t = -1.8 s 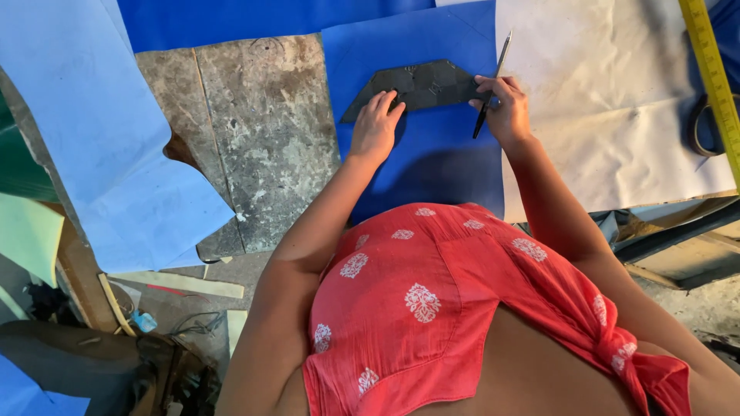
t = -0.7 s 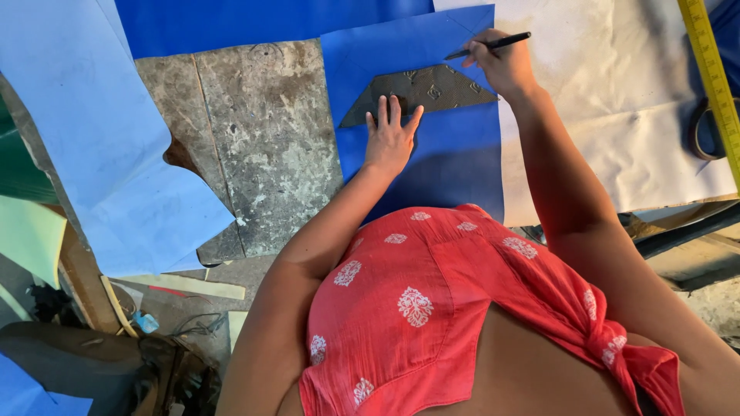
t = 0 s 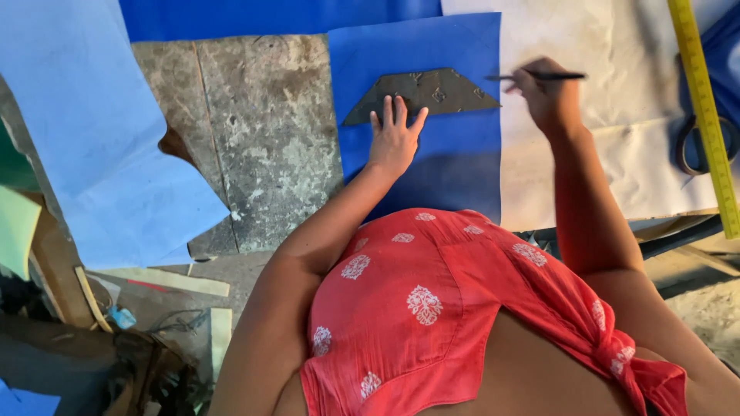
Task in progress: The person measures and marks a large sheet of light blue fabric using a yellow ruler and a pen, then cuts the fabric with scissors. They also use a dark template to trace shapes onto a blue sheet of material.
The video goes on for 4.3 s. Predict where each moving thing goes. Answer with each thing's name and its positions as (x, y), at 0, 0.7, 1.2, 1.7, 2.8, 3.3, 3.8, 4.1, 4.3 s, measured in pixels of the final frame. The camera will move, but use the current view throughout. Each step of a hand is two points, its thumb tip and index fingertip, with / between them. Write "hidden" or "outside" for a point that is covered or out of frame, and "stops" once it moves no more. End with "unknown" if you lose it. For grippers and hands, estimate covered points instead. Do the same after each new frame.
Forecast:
dark trapezoid template: (421, 94) (417, 95) (423, 89) (417, 96) (418, 149) stops
black and silver pen: (535, 76) (382, 44) (349, 76) (475, 58) (484, 141) stops
left hand: (413, 135)/(425, 108) (418, 133)/(425, 106) (415, 130)/(417, 119) (391, 120)/(378, 78) (375, 158)/(362, 141) stops
right hand: (514, 74)/(512, 78) (372, 59)/(375, 69) (338, 85)/(343, 95) (450, 66)/(462, 59) (449, 169)/(470, 143) stops

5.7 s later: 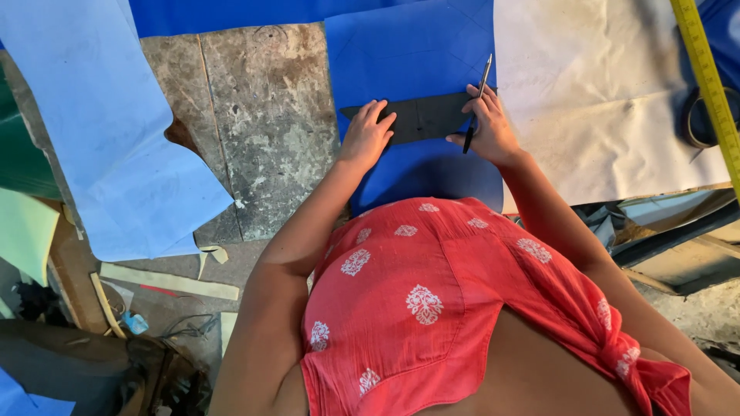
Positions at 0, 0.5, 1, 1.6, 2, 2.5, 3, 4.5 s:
black and silver pen: (478, 104) (473, 124) (364, 134) (398, 148) (418, 150) (523, 109) (467, 153) (500, 129)
left hand: (390, 132)/(393, 116) (376, 108)/(387, 106) (375, 100)/(411, 91) (375, 88)/(416, 92) (380, 90)/(415, 95) (374, 96)/(414, 99) (381, 106)/(410, 100) (345, 159)/(348, 154)
right hand: (445, 138)/(465, 108) (459, 119)/(446, 123) (354, 135)/(341, 127) (396, 153)/(385, 150) (413, 152)/(402, 147) (521, 112)/(503, 106) (468, 147)/(456, 144) (475, 138)/(486, 139)

